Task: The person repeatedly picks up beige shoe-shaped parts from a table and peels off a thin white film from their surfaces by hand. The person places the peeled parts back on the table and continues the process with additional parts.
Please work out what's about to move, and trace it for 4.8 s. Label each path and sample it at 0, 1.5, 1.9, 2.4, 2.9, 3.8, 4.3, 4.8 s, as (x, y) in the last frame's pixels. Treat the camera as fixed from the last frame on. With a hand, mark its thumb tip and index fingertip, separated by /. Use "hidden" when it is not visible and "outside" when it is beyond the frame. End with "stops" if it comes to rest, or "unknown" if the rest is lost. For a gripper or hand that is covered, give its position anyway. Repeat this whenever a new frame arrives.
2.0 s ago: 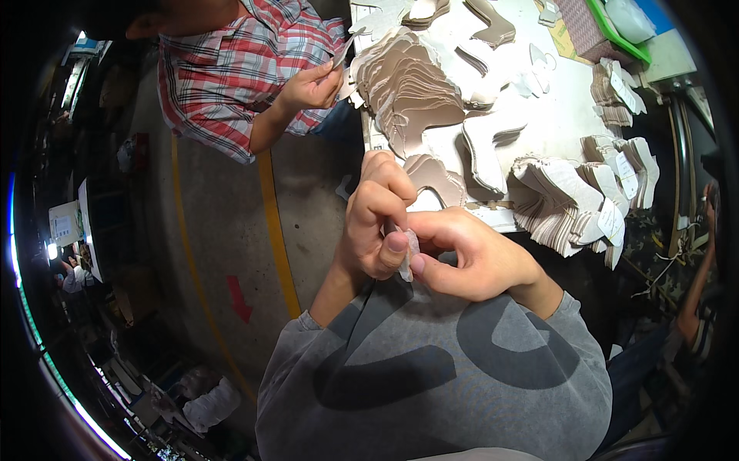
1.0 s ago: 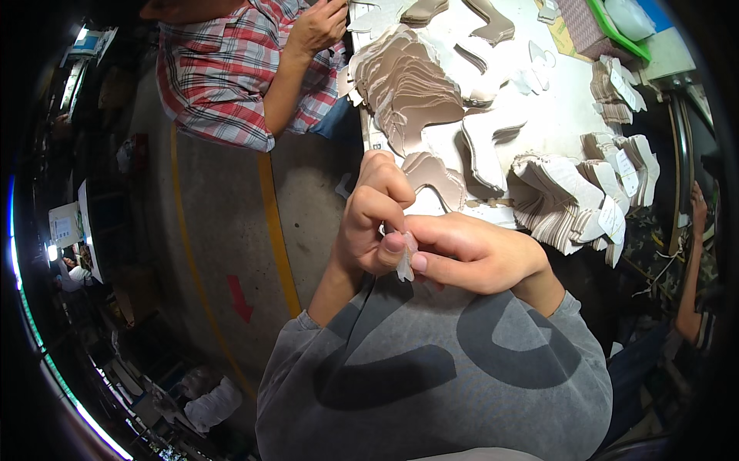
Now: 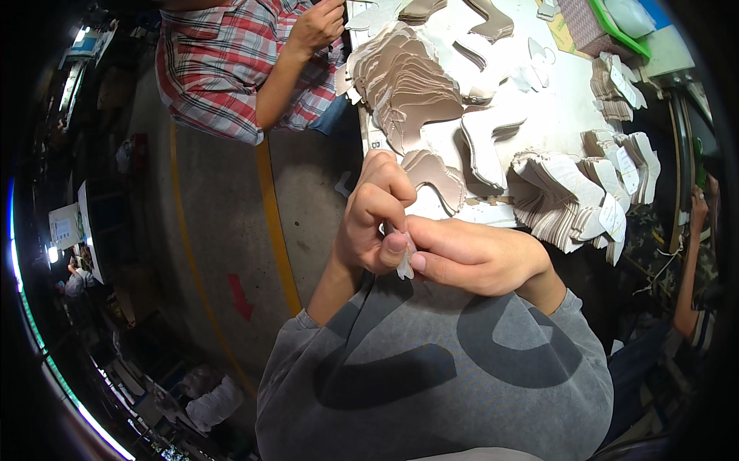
beige V-shaped shoe part: (405, 256) (402, 247) (401, 246) (397, 255) (421, 161) (430, 179) (344, 145) (292, 154)
beige V-shaped shoe part: (408, 256) (404, 247) (406, 246) (401, 255) (429, 157) (436, 178) (491, 179) (599, 167)
left hand: (410, 245)/(400, 215) (399, 236)/(399, 209) (402, 235)/(399, 211) (392, 245)/(397, 218) (422, 184)/(403, 188) (429, 192)/(423, 196) (321, 156)/(302, 137) (239, 177)/(250, 152)
right hand: (412, 263)/(405, 263) (405, 246)/(409, 263) (406, 241)/(407, 266) (404, 245)/(405, 273) (421, 190)/(427, 197) (426, 200)/(447, 210) (517, 174)/(500, 192) (644, 205)/(635, 223)

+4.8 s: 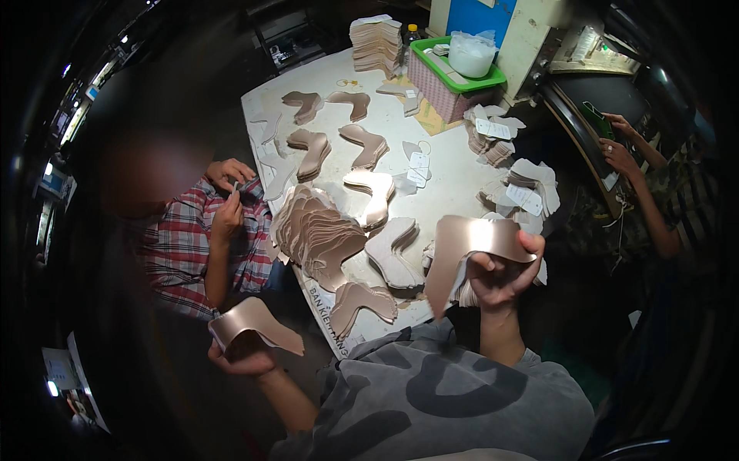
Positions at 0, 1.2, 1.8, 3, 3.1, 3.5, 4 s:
beige V-shaped shoe part: (462, 235) (355, 295) hidden (347, 292) (349, 294) (351, 286) (352, 281)
left hand: (217, 339)/(220, 319) (332, 327)/(331, 332) (301, 373)/(297, 390) (320, 288)/(317, 282) (334, 296)/(325, 283) (350, 309)/(332, 279) (358, 296)/(352, 278)
right hand: (521, 232)/(517, 252) (382, 307)/(398, 310) (397, 284)/(387, 267) (384, 280)/(377, 265) (386, 287)/(378, 269) (390, 295)/(381, 280) (389, 288)/(385, 278)

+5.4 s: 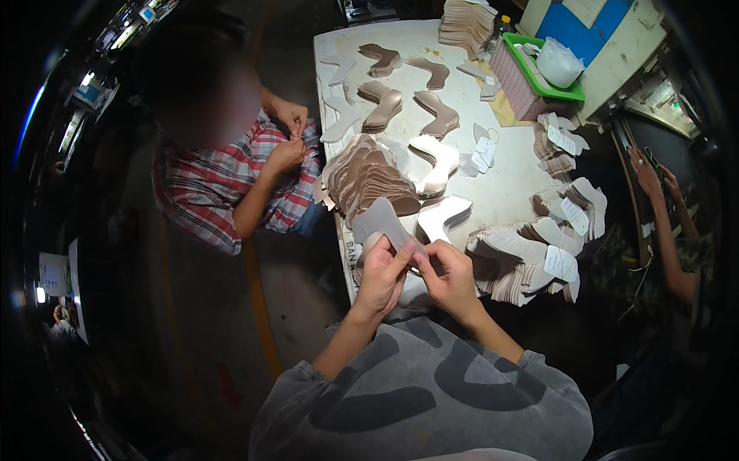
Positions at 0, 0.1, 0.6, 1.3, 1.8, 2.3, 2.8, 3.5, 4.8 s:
white-backed V-shaped shoe part: (382, 221) (377, 230) (405, 242) (409, 253) (411, 251) (402, 246) stops
left hand: (405, 242)/(410, 234) (397, 240)/(404, 232) (402, 257)/(403, 249) (393, 236)/(403, 240) (375, 249)/(386, 262) (387, 262)/(384, 274) (390, 255)/(384, 268) (392, 251)/(385, 268) (405, 251)/(394, 264)
right hand: (417, 258)/(421, 254) (417, 259)/(420, 255) (410, 269)/(409, 271) (405, 271)/(405, 261) (423, 255)/(425, 253) (404, 259)/(414, 270) (400, 258)/(403, 268) (403, 260)/(403, 267) (411, 253)/(412, 267)

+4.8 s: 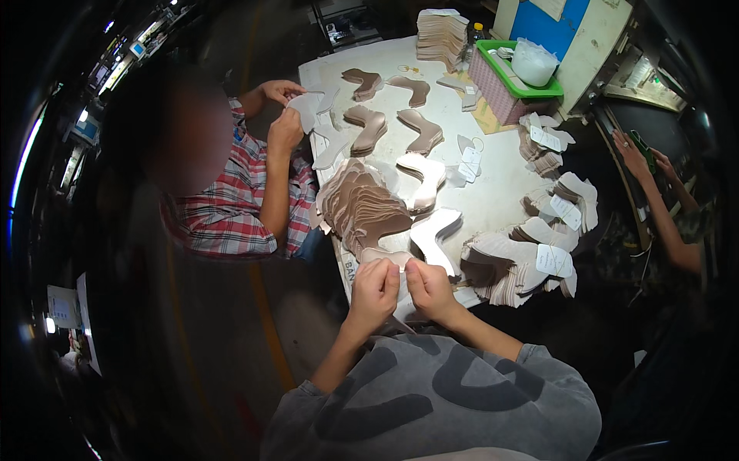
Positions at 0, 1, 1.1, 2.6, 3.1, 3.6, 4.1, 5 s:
white-backed V-shaped shoe part: (393, 259) (394, 291) (394, 292) (387, 302) stops
left hand: (397, 266)/(389, 279) (382, 274)/(388, 273) (382, 274)/(388, 273) (382, 281)/(375, 287) (381, 287)/(372, 292) (381, 288)/(372, 293) (375, 285)/(369, 288) (378, 281)/(373, 288)
right hand: (404, 267)/(407, 280) (398, 293)/(401, 306) (398, 293)/(400, 306) (396, 312)/(397, 309) (395, 314)/(391, 307) (392, 313)/(390, 309) stops

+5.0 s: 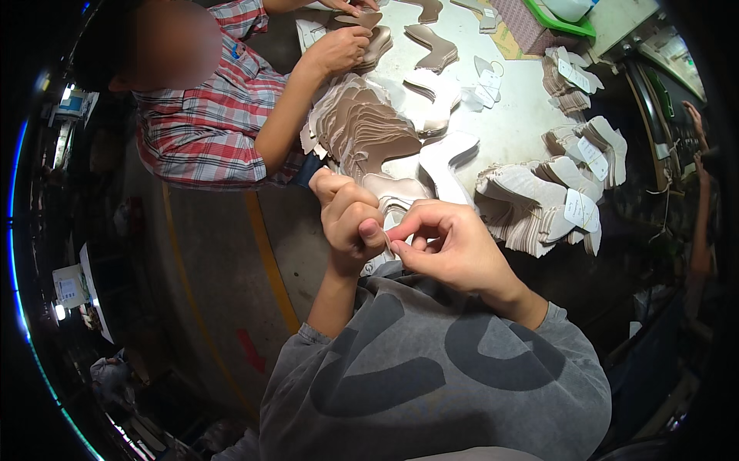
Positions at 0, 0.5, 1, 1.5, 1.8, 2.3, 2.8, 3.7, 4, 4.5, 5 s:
white-backed V-shaped shoe part: (387, 240) (386, 239) (384, 239) (384, 237) (384, 237) (380, 242) (377, 243) (381, 248) (381, 244) (381, 239) (372, 241)
left hand: (381, 217)/(374, 224) (379, 213)/(372, 224) (377, 213)/(370, 222) (376, 210)/(370, 220) (376, 212)/(369, 221) (366, 215)/(367, 223) (366, 215)/(368, 225) (382, 225)/(375, 227) (379, 223)/(377, 225) (379, 217)/(379, 223) (367, 220)/(367, 223)
right hand: (395, 252)/(394, 247) (395, 250)/(391, 247) (392, 248)/(389, 245) (391, 246)/(388, 243) (386, 244)/(387, 241) (382, 243)/(381, 241) (380, 246)/(382, 247) (382, 247)/(386, 241) (387, 243)/(387, 238) (388, 240)/(387, 236) (372, 239)/(371, 239)

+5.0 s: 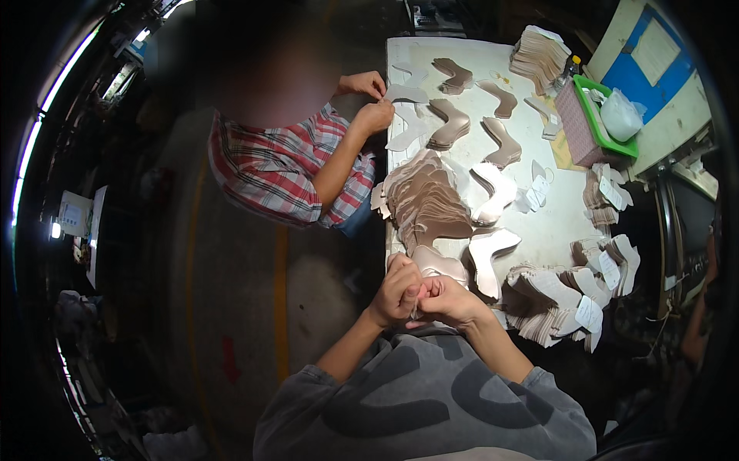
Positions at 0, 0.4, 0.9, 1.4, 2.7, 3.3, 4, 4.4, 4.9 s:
white-backed V-shaped shoe part: (416, 305) (417, 290) (394, 260) (394, 232) (416, 269) (417, 275) (418, 273) (419, 276) (421, 280)
left hand: (420, 287)/(415, 289) (416, 272)/(411, 275) (379, 251)/(383, 248) (360, 241)/(380, 233) (414, 283)/(413, 292) (415, 290)/(412, 296) (413, 288)/(415, 296) (416, 297)/(411, 302) (417, 299)/(412, 303)
right hand: (415, 304)/(414, 303) (424, 293)/(429, 293) (425, 263)/(428, 269) (440, 236)/(442, 249) (419, 290)/(425, 290) (419, 291)/(426, 293) (416, 297)/(426, 298) (418, 305)/(425, 303) (419, 308)/(427, 306)

